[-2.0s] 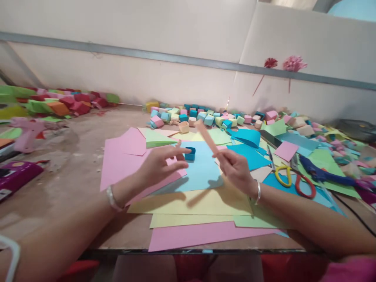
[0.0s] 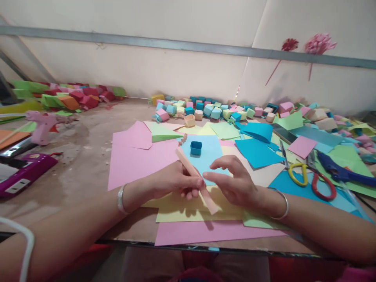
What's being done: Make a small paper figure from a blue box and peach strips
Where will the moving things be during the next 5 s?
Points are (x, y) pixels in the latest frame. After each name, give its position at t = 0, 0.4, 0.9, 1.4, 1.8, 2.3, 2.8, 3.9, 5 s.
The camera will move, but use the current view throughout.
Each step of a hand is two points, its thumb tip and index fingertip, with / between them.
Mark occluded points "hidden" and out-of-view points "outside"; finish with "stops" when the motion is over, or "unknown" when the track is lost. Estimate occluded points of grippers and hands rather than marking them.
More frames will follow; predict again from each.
peach paper strip: (197, 181) (205, 180) (204, 179) (205, 169) (206, 170) (208, 170) (206, 170) (206, 165) (205, 162)
left hand: (206, 184)/(202, 192) (207, 193)/(209, 197) (207, 169)/(206, 186) (201, 166)/(205, 170) (202, 173)/(209, 170) (202, 178)/(211, 167) (200, 169)/(205, 170) (200, 166)/(198, 167) (198, 164)/(197, 165)
right hand: (220, 180)/(206, 178) (212, 185)/(203, 182) (213, 186)/(207, 188) (216, 177)/(219, 183) (216, 175)/(220, 183) (218, 174)/(221, 181) (214, 176)/(217, 182) (214, 168)/(216, 170) (216, 165)/(217, 169)

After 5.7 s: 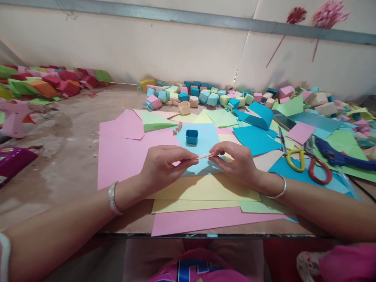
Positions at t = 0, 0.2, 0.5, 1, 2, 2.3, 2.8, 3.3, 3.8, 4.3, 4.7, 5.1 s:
peach paper strip: (203, 157) (202, 155) (202, 153) (201, 153) (200, 152) (201, 149) (201, 151) (201, 152) (205, 154) (200, 156) (201, 159) (202, 160)
left hand: (197, 160)/(197, 161) (197, 158)/(194, 158) (195, 155)/(193, 155) (194, 152)/(194, 152) (190, 151)/(195, 154) (192, 151)/(194, 153) (192, 150)/(194, 153) (192, 150)/(193, 152) (197, 155)/(196, 153) (197, 157)/(198, 157) (196, 160)/(199, 161) (198, 160)/(198, 161)
right hand: (212, 157)/(214, 158) (212, 156)/(214, 159) (214, 155)/(211, 149) (212, 157)/(208, 158) (210, 152)/(205, 153) (211, 152)/(206, 152) (211, 153)/(207, 154) (213, 153)/(207, 154) (216, 153)/(213, 159) (208, 156)/(205, 158) (209, 159)/(206, 160) (211, 161)/(207, 163)

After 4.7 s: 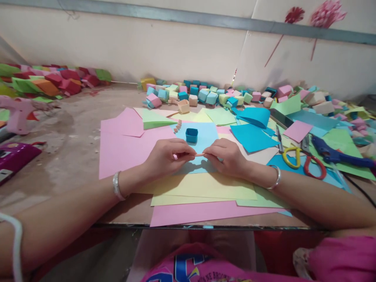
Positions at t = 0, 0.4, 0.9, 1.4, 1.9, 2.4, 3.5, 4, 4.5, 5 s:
peach paper strip: (199, 155) (199, 156) (200, 157) (202, 156) (200, 164) (200, 168) (202, 167) (203, 170) (201, 168) (199, 171)
left hand: (193, 156)/(197, 157) (195, 156)/(195, 157) (198, 160)/(198, 162) (199, 162)/(196, 166) (200, 164)/(197, 176) (202, 164)/(195, 178) (202, 164)/(198, 177) (194, 169)/(192, 179) (200, 165)/(200, 179) (202, 167)/(198, 182)
right hand: (206, 155)/(204, 156) (208, 157)/(205, 159) (203, 160)/(201, 161) (208, 155)/(208, 158) (203, 162)/(200, 163) (203, 162)/(203, 163) (204, 163)/(205, 164) (207, 168)/(203, 172) (210, 164)/(204, 174) (209, 168)/(201, 175)

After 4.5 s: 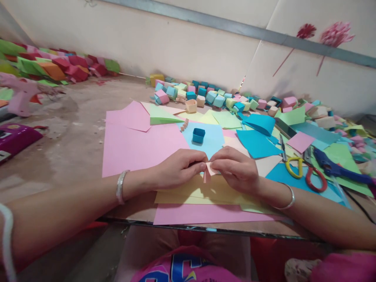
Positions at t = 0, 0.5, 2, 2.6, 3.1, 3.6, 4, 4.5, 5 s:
peach paper strip: (209, 169) (207, 171) (210, 173) (211, 163) (208, 164) (208, 168) (209, 163) (210, 160) (209, 160)
left hand: (209, 166)/(207, 179) (210, 168)/(205, 182) (206, 173)/(200, 183) (214, 170)/(200, 178) (208, 167)/(192, 175) (212, 173)/(201, 185) (210, 175)/(195, 180) (202, 162)/(205, 167) (193, 152)/(210, 146)
right hand: (219, 166)/(213, 175) (218, 170)/(210, 175) (214, 173)/(225, 186) (216, 162)/(215, 171) (213, 165)/(209, 168) (211, 171)/(214, 179) (215, 162)/(208, 169) (213, 164)/(208, 165) (213, 164)/(207, 166)

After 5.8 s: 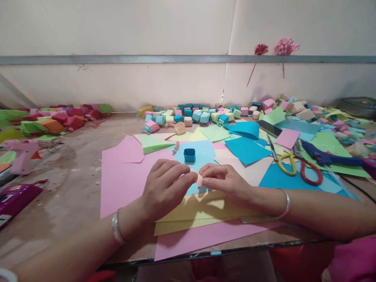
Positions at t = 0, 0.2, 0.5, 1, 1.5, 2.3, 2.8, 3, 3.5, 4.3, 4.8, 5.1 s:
left hand: (191, 178)/(197, 179) (191, 179)/(199, 178) (192, 178)/(200, 179) (195, 180)/(200, 180) (199, 183)/(203, 182) (198, 175)/(201, 181) (200, 181)/(201, 176) (199, 179)/(200, 178) (198, 180)/(201, 181) (204, 188)/(201, 185) (202, 187)/(200, 175) (200, 187)/(198, 184)
right hand: (201, 183)/(201, 189) (201, 182)/(200, 187) (200, 181)/(198, 184) (199, 181)/(200, 184) (200, 180)/(204, 182) (201, 177)/(207, 182) (200, 181)/(201, 176) (203, 179)/(201, 176) (206, 177)/(202, 179) (205, 185)/(205, 186) (206, 184)/(204, 184) (206, 184)/(203, 182)

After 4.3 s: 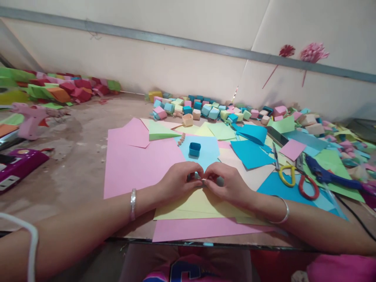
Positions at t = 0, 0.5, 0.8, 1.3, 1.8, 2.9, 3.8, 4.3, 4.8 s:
peach paper strip: (203, 180) (202, 176) (202, 175) (203, 175) (204, 175) (204, 177) (204, 169) (202, 167) (201, 165)
left hand: (205, 182)/(203, 179) (203, 181)/(203, 170) (201, 181)/(200, 178) (199, 178)/(203, 179) (201, 178)/(205, 172) (202, 179)/(209, 170) (203, 171)/(202, 172) (202, 170)/(204, 169) (202, 169)/(203, 169)
right hand: (206, 180)/(207, 181) (208, 179)/(206, 179) (207, 179)/(205, 177) (208, 179)/(207, 179) (210, 178)/(207, 178) (209, 178)/(206, 179) (212, 173)/(205, 166) (208, 170)/(205, 167) (209, 172)/(204, 165)

